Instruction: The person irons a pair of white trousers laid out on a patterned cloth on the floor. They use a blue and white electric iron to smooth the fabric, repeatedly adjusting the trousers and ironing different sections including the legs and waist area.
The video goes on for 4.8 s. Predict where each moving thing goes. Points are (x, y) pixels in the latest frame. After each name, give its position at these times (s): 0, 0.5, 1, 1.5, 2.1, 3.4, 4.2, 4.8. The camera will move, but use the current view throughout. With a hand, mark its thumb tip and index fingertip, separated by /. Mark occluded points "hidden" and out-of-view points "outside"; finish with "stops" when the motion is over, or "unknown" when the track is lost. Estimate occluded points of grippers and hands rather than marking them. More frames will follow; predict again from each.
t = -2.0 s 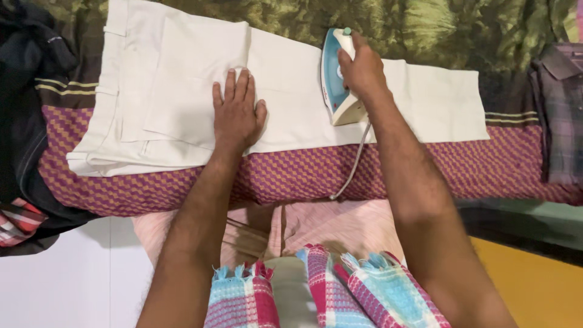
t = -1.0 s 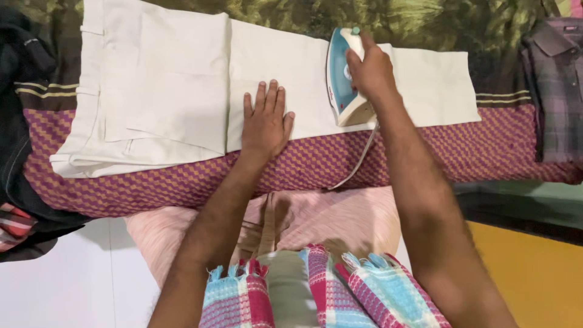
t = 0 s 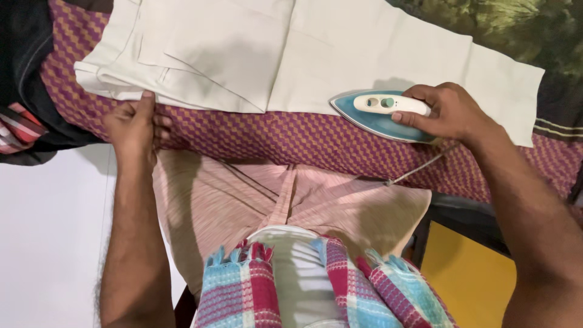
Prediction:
blue and white electric iron: (387, 115) (367, 110) (334, 106) (310, 103) (322, 93) (455, 106) (470, 113) (481, 136)
white trousers: (301, 53) (295, 52) (293, 50) (300, 49) (293, 36) (298, 40) stops
left hand: (148, 92)/(154, 110) (126, 87)/(130, 96) (126, 85)/(131, 95) (127, 83)/(134, 94) (124, 72)/(127, 84) (332, 97)/(323, 66) (333, 96)/(323, 63) (337, 99)/(328, 67)
right hand: (395, 119)/(402, 102) (376, 117)/(386, 102) (345, 112)/(353, 96) (318, 110)/(324, 92) (319, 94)/(324, 75) (464, 84)/(477, 90) (482, 90)/(490, 95) (499, 118)/(501, 122)

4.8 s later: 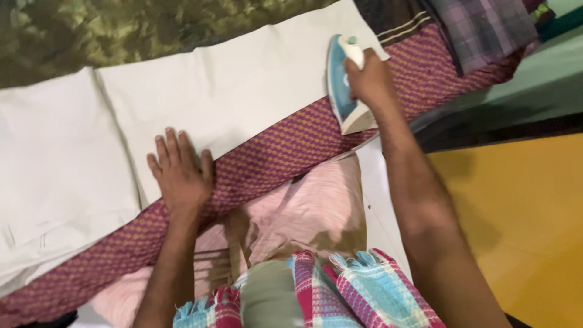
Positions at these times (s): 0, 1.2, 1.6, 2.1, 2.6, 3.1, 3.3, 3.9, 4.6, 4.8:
white trousers: (148, 132) (148, 132) (148, 132) (148, 132) (148, 132) (148, 132) (148, 132) (148, 132) (182, 118) (175, 105)
left hand: (206, 152)/(179, 132) (200, 156)/(177, 137) (198, 155)/(175, 136) (198, 155)/(176, 136) (198, 155)/(176, 135) (198, 154)/(175, 134) (198, 154)/(175, 134) (197, 153)/(177, 134) (366, 33)/(376, 23) (359, 46)/(360, 32)
right hand: (348, 62)/(358, 60) (394, 23)/(396, 22) (414, 21)/(420, 20) unknown

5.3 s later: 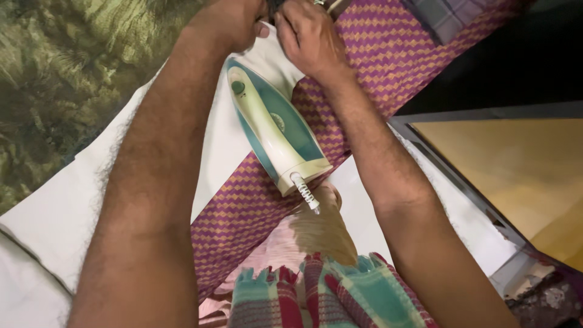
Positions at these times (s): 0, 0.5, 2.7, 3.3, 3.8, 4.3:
blue and white electric iron: (275, 129) (275, 129) (275, 129) (275, 129) (248, 143) (143, 192)
white trousers: (59, 223) (62, 226) (83, 237) stops
left hand: (269, 31)/(258, 25) (270, 36)/(260, 23) (177, 17)/outside (155, 201)/(123, 183) (149, 206)/(119, 190) (143, 207)/(120, 187)
right hand: (280, 20)/(287, 21) (276, 11)/(283, 20) (302, 52)/(315, 61) (321, 58)/(324, 76) (236, 114)/(245, 116) (115, 171)/(144, 162)

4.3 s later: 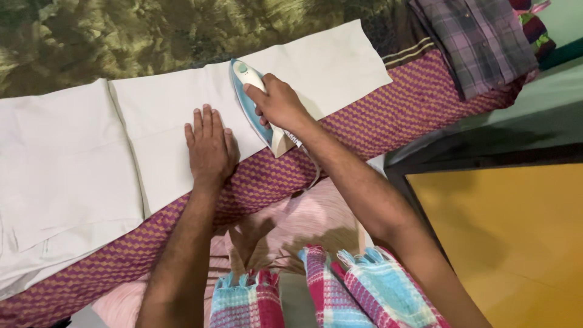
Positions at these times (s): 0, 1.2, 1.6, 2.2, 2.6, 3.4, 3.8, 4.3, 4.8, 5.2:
blue and white electric iron: (261, 108) (365, 82) (382, 83) (386, 84) (385, 105) (199, 153) (138, 164) (135, 151) (122, 132) (134, 123)
left hand: (227, 132)/(213, 112) (229, 134)/(214, 113) (231, 135)/(216, 114) (230, 133)/(215, 113) (229, 134)/(214, 112) (100, 148)/(79, 130) (94, 155)/(75, 138) stops
right hand: (249, 85)/(259, 93) (370, 54)/(371, 64) (389, 53)/(388, 67) (398, 51)/(393, 66) (398, 77)/(390, 84) (197, 134)/(199, 123) (132, 144)/(142, 130) (124, 120)/(133, 119) (106, 105)/(123, 101) (121, 97)/(135, 93)

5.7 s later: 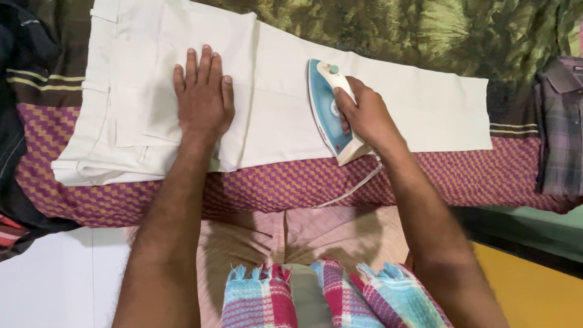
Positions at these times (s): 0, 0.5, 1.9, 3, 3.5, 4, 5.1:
blue and white electric iron: (335, 112) (342, 97) (374, 93) (400, 107) (410, 132) (419, 96) (429, 117)
left hand: (227, 78)/(215, 54) (227, 77)/(219, 53) (294, 96)/(278, 67) (294, 95)/(277, 67) (294, 95)/(278, 67) (293, 94)/(279, 66) (302, 132)/(285, 105)
right hand: (335, 87)/(334, 84) (343, 71)/(343, 70) (379, 62)/(378, 68) (410, 82)/(410, 83) (419, 108)/(416, 108) (432, 70)/(430, 77) (439, 88)/(442, 97)

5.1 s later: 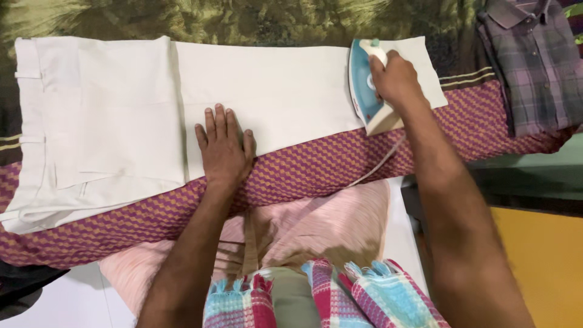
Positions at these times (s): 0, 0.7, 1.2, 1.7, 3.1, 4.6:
blue and white electric iron: (373, 87) (396, 69) (395, 92) (403, 85) (433, 70) (470, 99)
right hand: (372, 55)/(383, 63) (400, 33)/(409, 45) (398, 64)/(403, 69) (406, 55)/(416, 59) (444, 38)/(454, 43) (487, 68)/(517, 69)

